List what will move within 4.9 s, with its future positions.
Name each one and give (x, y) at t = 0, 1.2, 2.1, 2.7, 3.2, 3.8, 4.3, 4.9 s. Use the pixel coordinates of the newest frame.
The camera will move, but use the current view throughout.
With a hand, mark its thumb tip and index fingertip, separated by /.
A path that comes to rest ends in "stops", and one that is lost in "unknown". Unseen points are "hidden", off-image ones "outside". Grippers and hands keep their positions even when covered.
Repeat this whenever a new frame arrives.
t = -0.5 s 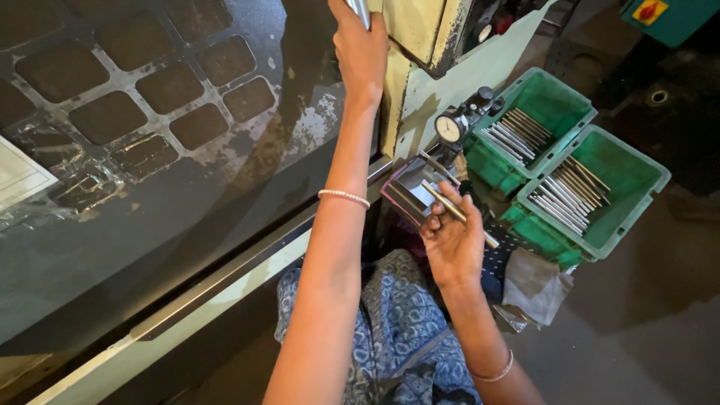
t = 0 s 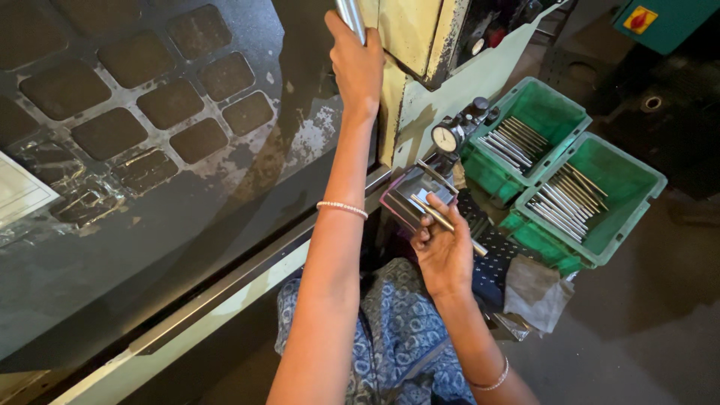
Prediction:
gray sliding machine door with handle: (202, 154) (205, 152) (178, 180) (159, 199) (158, 207) (167, 207) stops
metal rod: (449, 225) (456, 225) (431, 149) (377, 99) (300, 90) (298, 69) (288, 79) (290, 96)
metal rod: hidden hidden hidden (326, 16) (326, 16) (317, 23) (309, 34) (321, 28)
left hand: (367, 29)/(346, 23) (369, 28)/(342, 16) (307, 66)/(291, 64) (238, 111)/(192, 101) (219, 109)/(182, 116) (242, 101)/(204, 109) (244, 95)/(202, 105) (249, 94)/(211, 105)
right hand: (455, 209)/(429, 199) (462, 207)/(435, 198) (437, 130)/(422, 143) (384, 64)/(369, 99) (278, 48)/(268, 66) (307, 10)/(298, 34) (280, 29)/(269, 45) (260, 39)/(274, 63)

